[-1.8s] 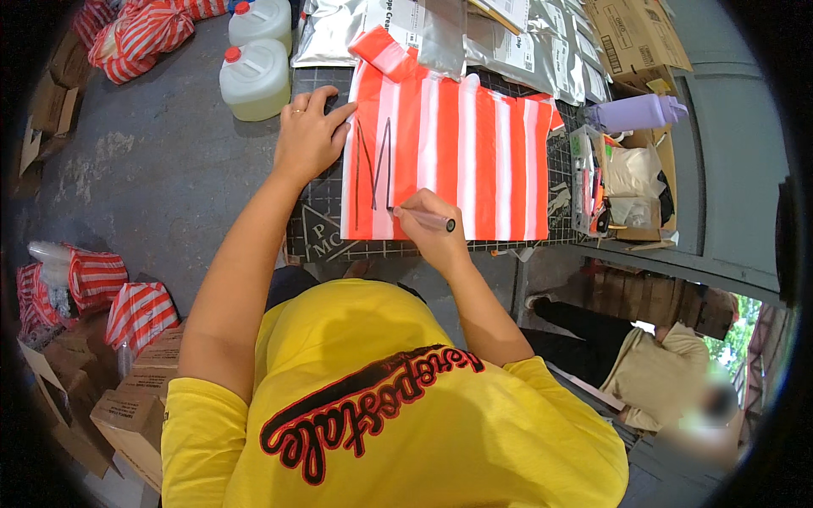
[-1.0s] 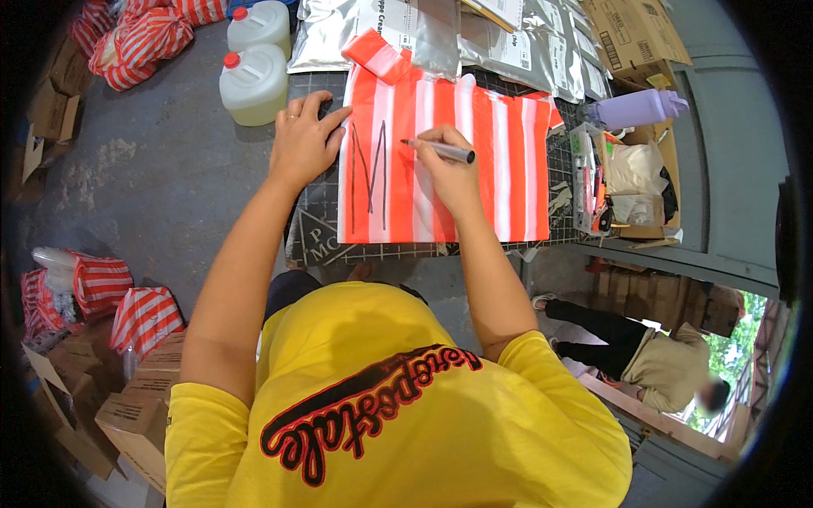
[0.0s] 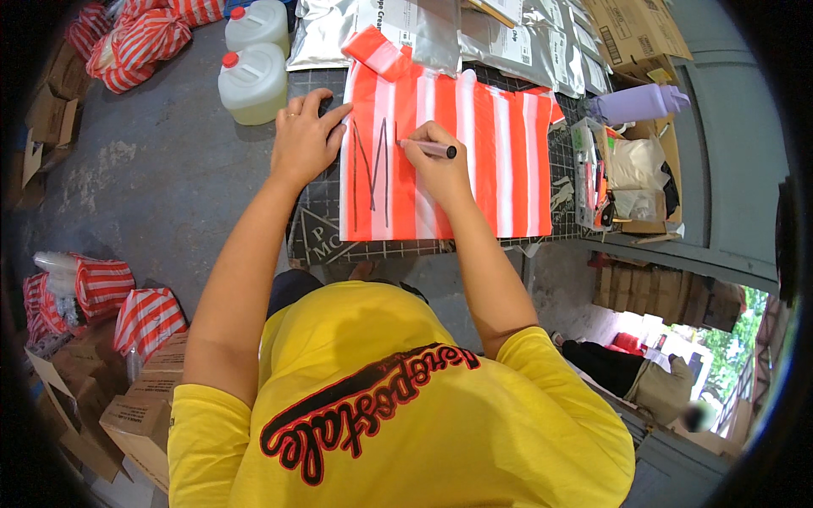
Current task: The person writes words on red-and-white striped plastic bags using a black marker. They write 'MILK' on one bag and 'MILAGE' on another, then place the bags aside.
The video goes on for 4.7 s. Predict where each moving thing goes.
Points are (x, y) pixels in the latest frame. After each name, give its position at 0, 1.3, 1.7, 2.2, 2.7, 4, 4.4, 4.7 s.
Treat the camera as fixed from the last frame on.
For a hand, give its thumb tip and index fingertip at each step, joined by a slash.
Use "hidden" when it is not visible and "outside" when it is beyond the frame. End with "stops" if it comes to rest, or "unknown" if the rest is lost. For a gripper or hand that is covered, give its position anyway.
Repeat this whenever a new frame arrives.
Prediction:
black marker with grey barrel: (428, 147) (455, 160) (444, 131) (436, 131) (444, 190) (443, 233) (459, 223) (479, 157)
right hand: (405, 145)/(410, 147) (431, 154)/(434, 160) (420, 126)/(424, 130) (412, 128)/(417, 132) (420, 183)/(426, 187) (420, 229)/(425, 233) (439, 218)/(440, 220) (457, 150)/(458, 153)

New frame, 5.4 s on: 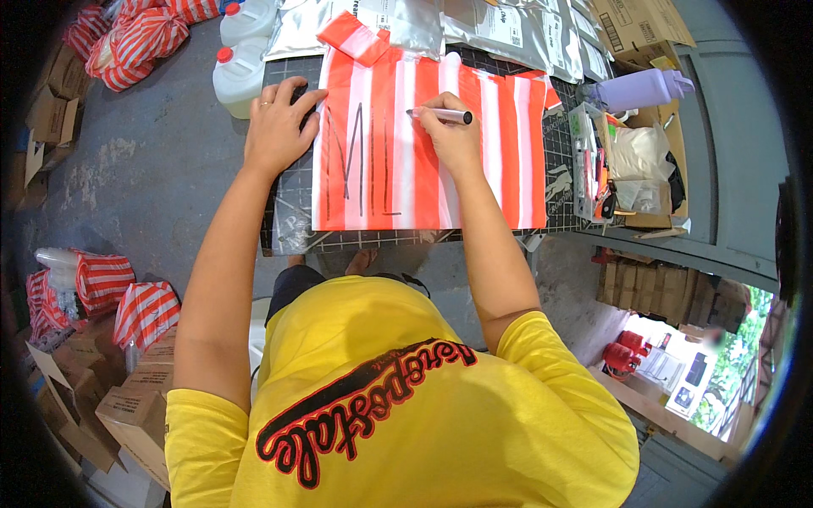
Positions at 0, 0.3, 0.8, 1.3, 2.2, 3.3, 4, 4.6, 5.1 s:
black marker with grey barrel: (442, 114) (439, 119) (445, 178) (446, 222) (451, 217) (462, 117) (461, 177) (469, 206) (473, 143)
right hand: (419, 110)/(422, 115) (418, 117)/(423, 122) (420, 173)/(427, 178) (422, 218)/(428, 222) (432, 212)/(435, 217) (441, 115)/(443, 120) (436, 176)/(441, 179) (445, 206)/(449, 209) (451, 143)/(454, 147)

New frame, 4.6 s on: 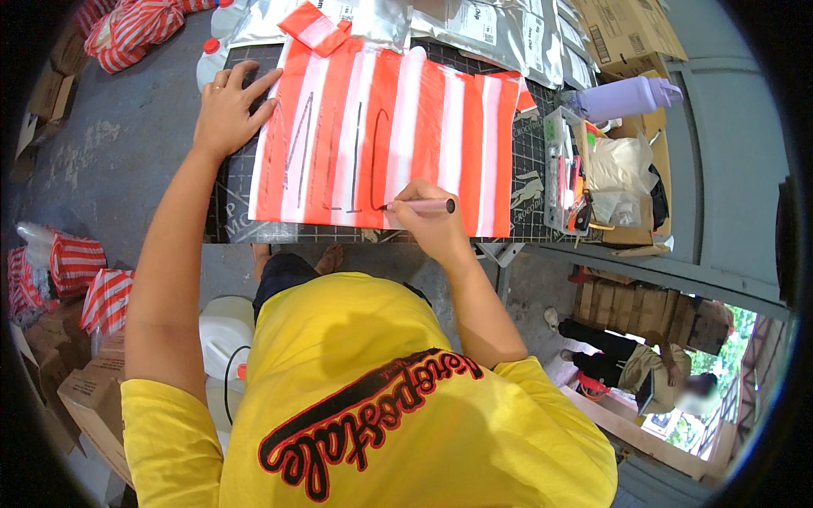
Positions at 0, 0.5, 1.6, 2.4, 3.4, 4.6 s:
black marker with grey barrel: (420, 206) (430, 139) (442, 115) (439, 158) (447, 185) (446, 188)
right hand: (393, 204)/(398, 208) (405, 138)/(409, 143) (414, 111)/(419, 117) (411, 158)/(417, 161) (416, 181)/(421, 186) (420, 184)/(426, 189)

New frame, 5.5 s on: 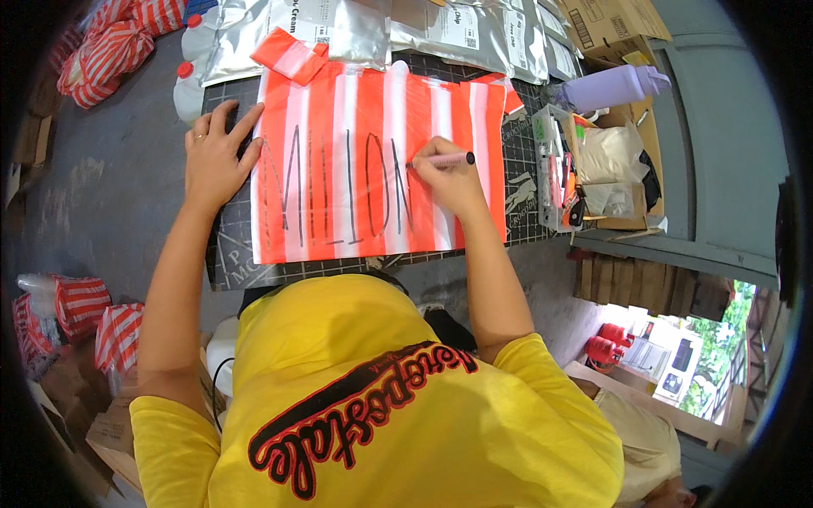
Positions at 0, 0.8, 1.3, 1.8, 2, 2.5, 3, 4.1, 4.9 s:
black marker with grey barrel: (443, 160) (462, 138) (457, 203) (469, 177) (462, 143) (462, 160) (474, 229) (516, 242) (488, 376)
left hand: (255, 141)/(258, 105) (255, 139)/(257, 104) (253, 137)/(256, 104) (253, 137)/(256, 103) (252, 138)/(255, 103) (252, 138)/(255, 103) (250, 137)/(253, 102) (189, 158)/(172, 139) (203, 120)/(201, 125)
right hand: (416, 163)/(421, 166) (436, 135)/(439, 141) (429, 199)/(432, 202) (444, 172)/(444, 178) (436, 138)/(437, 142) (437, 157)/(440, 162) (449, 224)/(451, 227) (499, 216)/(501, 219) (480, 358)/(481, 360)

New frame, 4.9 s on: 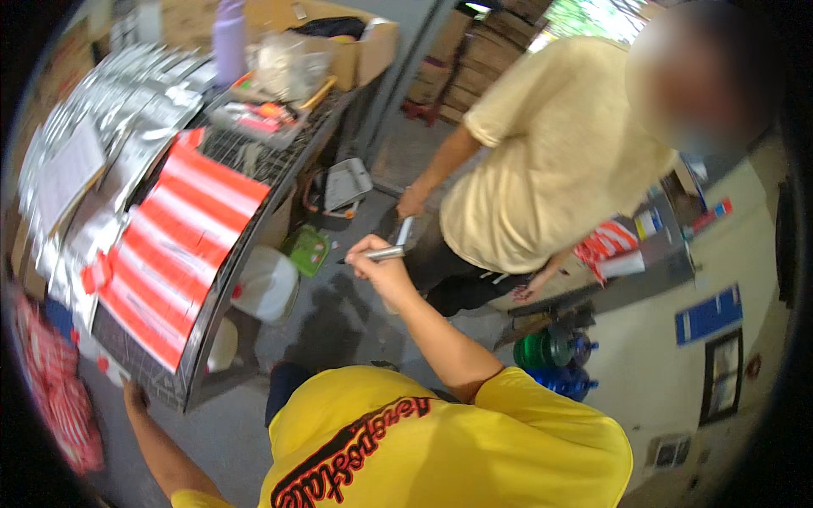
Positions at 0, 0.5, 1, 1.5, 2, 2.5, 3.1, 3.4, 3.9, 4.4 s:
black marker with grey barrel: (373, 255) (333, 248) (309, 226) (239, 176) (224, 165) (193, 186) (193, 197) (217, 205) (224, 200) (198, 186)
left hand: (126, 369)/(131, 374) (118, 360)/(117, 364) (103, 365)/(98, 369) (139, 375)/(123, 385) (145, 355)/(123, 381) stops
right hand: (346, 256)/(350, 255) (305, 248)/(312, 252) (278, 227)/(283, 226) (224, 186)/(224, 184) (210, 177)/(210, 176) (185, 203)/(190, 201) (188, 212)/(192, 210) (211, 222)/(216, 218) (216, 216)/(221, 215) (190, 202)/(196, 200)

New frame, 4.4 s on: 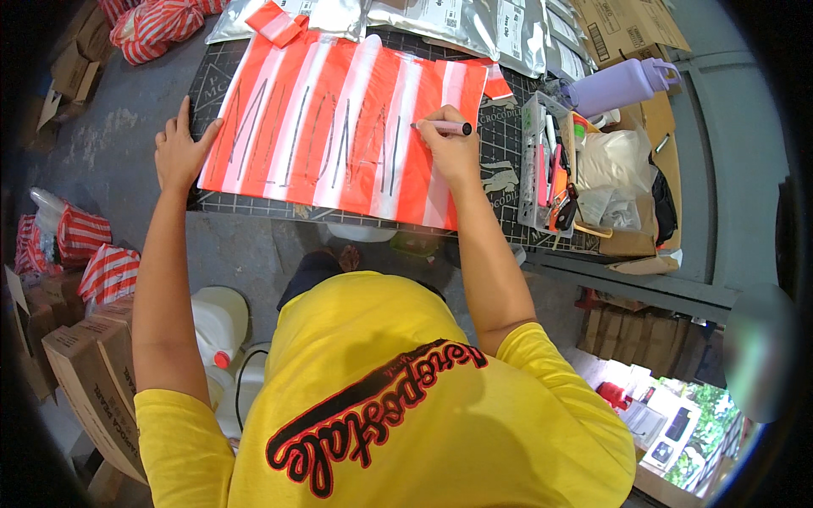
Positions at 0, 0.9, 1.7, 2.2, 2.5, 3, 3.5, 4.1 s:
black marker with grey barrel: (443, 127) (455, 162) (464, 149) (454, 174) (459, 195) (475, 143) (471, 190) (458, 199)
right hand: (420, 124)/(426, 130) (429, 159)/(432, 164) (442, 142)/(446, 147) (431, 167)/(435, 173) (439, 188)/(442, 195) (454, 135)/(458, 142) (448, 185)/(455, 192) (436, 197)/(440, 201)

